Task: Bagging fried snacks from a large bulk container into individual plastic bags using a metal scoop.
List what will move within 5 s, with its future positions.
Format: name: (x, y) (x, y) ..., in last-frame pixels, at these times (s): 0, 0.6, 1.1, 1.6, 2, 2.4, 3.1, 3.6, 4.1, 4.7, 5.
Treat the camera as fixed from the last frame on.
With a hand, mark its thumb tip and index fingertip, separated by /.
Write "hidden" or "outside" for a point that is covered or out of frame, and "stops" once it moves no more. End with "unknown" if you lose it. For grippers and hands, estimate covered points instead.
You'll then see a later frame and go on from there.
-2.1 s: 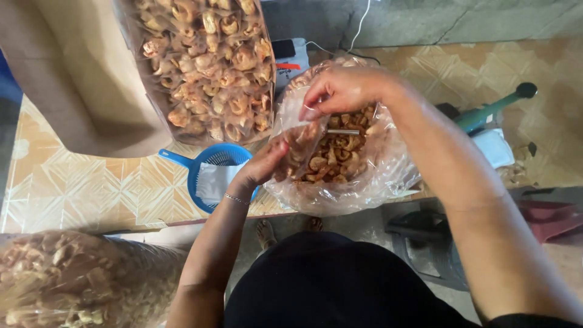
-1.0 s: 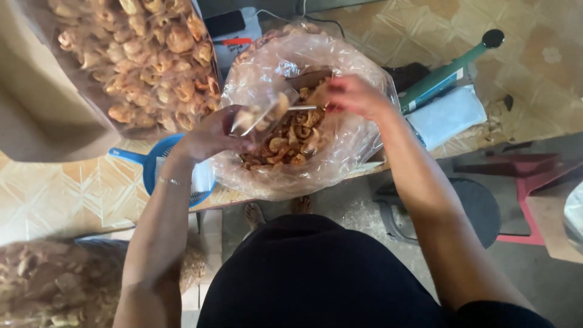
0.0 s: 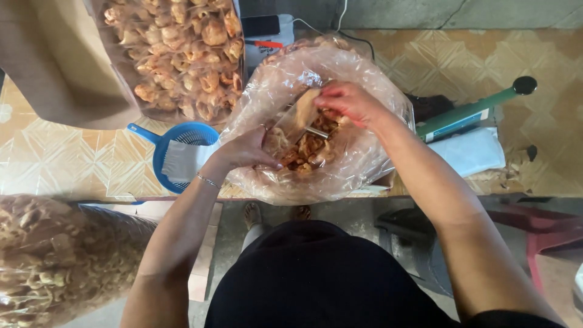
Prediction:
small clear snack bag: (286, 133) (294, 127) (304, 126) (279, 127) (255, 112) (251, 95) (237, 94) (244, 92) (261, 103) (230, 102) (237, 114)
fried snack piece: (307, 105) hidden hidden hidden hidden hidden (230, 88) (247, 67) (284, 17) hidden hidden
left hand: (282, 172)/(274, 137) (283, 116)/(298, 122) (294, 125)/(316, 122) (277, 116)/(298, 114) (267, 137)/(275, 102) (267, 108)/(251, 80) (257, 115)/(245, 82) (260, 127)/(252, 96) (261, 133)/(266, 90) (239, 118)/(258, 93) (237, 107)/(253, 105)
right hand: (314, 103)/(317, 100) (306, 111)/(302, 108) (314, 104)/(306, 104) (277, 102)/(271, 100) (280, 113)/(269, 108) (260, 88)/(253, 87) (225, 79)/(226, 76) (242, 55)/(247, 52) (294, 15)/(304, 24) (205, 60)/(217, 68) (244, 100)/(229, 96)

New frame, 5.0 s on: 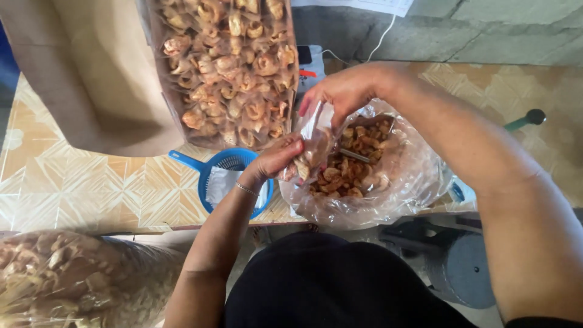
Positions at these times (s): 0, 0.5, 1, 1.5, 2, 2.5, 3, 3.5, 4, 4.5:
small clear snack bag: (312, 146) (313, 157) (272, 96) outside outside (258, 5) hidden hidden hidden hidden
metal scoop: (348, 153) (348, 153) (348, 153) hidden hidden hidden hidden (358, 125) (331, 146) (332, 148)
left hand: (304, 138)/(311, 134) (312, 139)/(324, 138) (265, 69)/(269, 85) (258, 11)/outside (229, 4)/(232, 7) (232, 31)/(245, 9) (273, 215)/(262, 177) (263, 208)/(264, 193) (256, 194)/(256, 197) (245, 156)/(244, 158)
right hand: (337, 136)/(318, 131) (305, 135)/(311, 136) (280, 91)/(281, 94) outside (263, 20)/(265, 10) (259, 22)/(255, 5) (352, 148)/(352, 142) (348, 130)/(349, 130) (329, 149)/(332, 146) (336, 159)/(327, 152)

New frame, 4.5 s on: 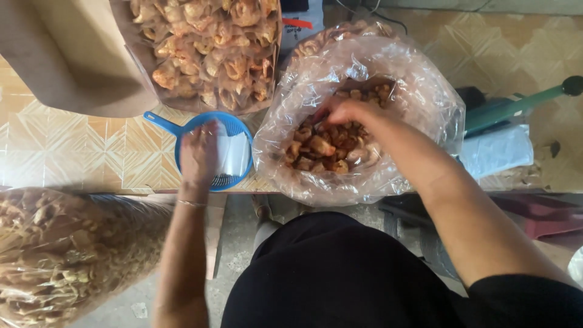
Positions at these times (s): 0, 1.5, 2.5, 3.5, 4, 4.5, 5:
small clear snack bag: hidden (314, 130) (343, 136) (347, 135) (347, 124) (352, 132) (337, 141)
metal scoop: (319, 118) (378, 92) (367, 86) (365, 107) (364, 115) stops
left hand: (215, 127)/(214, 129) (325, 120)/(320, 117) (351, 131)/(350, 128) (346, 126)/(349, 98) (333, 172)/(346, 127) (339, 174)/(350, 124) (324, 156)/(348, 118)
right hand: (325, 130)/(316, 123) (418, 104)/(414, 90) (407, 68)/(408, 74) (346, 131)/(353, 121) (362, 91)/(352, 95) (375, 118)/(360, 110) (399, 93)/(382, 81)

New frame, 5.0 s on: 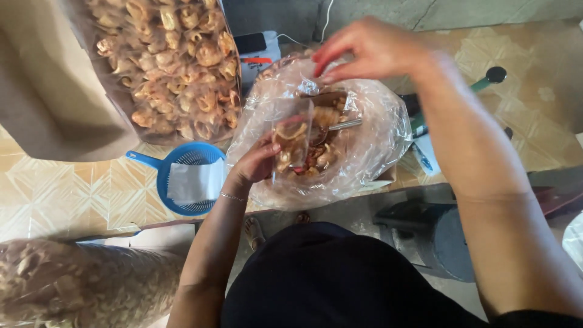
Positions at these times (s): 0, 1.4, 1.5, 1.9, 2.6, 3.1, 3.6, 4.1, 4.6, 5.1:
small clear snack bag: (292, 138) (254, 129) (234, 122) (223, 140) (276, 140) (305, 126) (222, 76) outside outside outside
left hand: (281, 150)/(301, 119) (283, 158)/(265, 114) (279, 150)/(261, 116) (254, 160)/(236, 138) (300, 173)/(272, 129) (319, 146)/(312, 131) (199, 69)/(198, 55) outside outside/(172, 1) outside
right hand: (328, 86)/(314, 79) (307, 121)/(301, 116) (299, 140)/(295, 136) (268, 160)/(271, 153) (299, 114)/(294, 92) (309, 126)/(298, 122) (240, 68)/(235, 63) outside outside (184, 22)/(188, 26)

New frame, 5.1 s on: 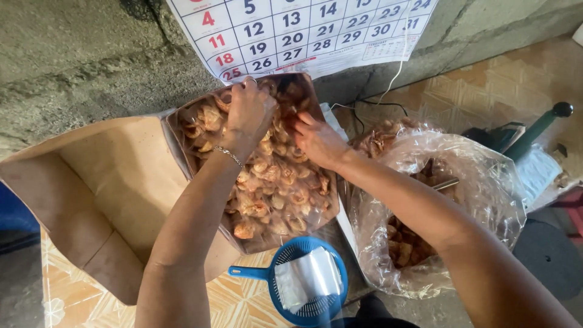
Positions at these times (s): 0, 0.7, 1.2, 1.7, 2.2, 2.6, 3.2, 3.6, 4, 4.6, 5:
small clear snack bag: hidden hidden hidden hidden (240, 106) (270, 95) (278, 92) hidden hidden hidden hidden
small clear snack bag: hidden hidden hidden hidden hidden hidden hidden hidden hidden (299, 137) (293, 125)
left hand: (263, 106)/(261, 105) (265, 112)/(261, 109) (287, 162)/(274, 150) (271, 149)/(267, 142) (244, 122)/(234, 116) (262, 105)/(260, 98) (264, 108)/(254, 76) (261, 109)/(259, 102) (257, 102)/(249, 97) (289, 134)/(289, 124) (263, 98)/(257, 101)
right hand: (295, 136)/(297, 139) (286, 120)/(284, 121) (272, 118)/(276, 116) (301, 126)/(301, 123) (278, 114)/(272, 106) (286, 109)/(288, 112) (291, 106)/(294, 111) (294, 112)/(295, 108) (316, 128)/(312, 127) (299, 151)/(287, 127) (302, 128)/(300, 118)

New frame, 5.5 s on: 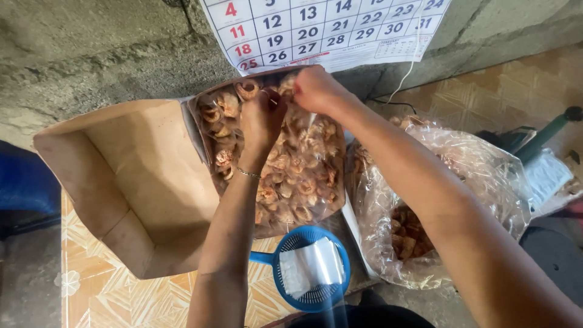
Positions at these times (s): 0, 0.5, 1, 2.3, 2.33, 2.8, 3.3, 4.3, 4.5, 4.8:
small clear snack bag: (299, 105) (306, 106) (303, 119) (368, 183) (369, 185) (368, 180) (360, 173) (305, 82) (304, 85) (299, 85)
left hand: (286, 104)/(281, 103) (283, 95)/(278, 94) (280, 100)/(279, 105) (305, 108)/(297, 71) (300, 100)/(297, 77) (292, 91)/(297, 81) (300, 94)/(303, 94) (284, 104)/(284, 106) stops
right hand: (295, 103)/(297, 103) (316, 127)/(310, 107) (294, 100)/(308, 104) (363, 178)/(367, 178) (364, 178)/(368, 178) (375, 180)/(382, 178) (377, 175)/(380, 173) (306, 85)/(304, 77) (300, 89)/(307, 78) (309, 92)/(304, 88)

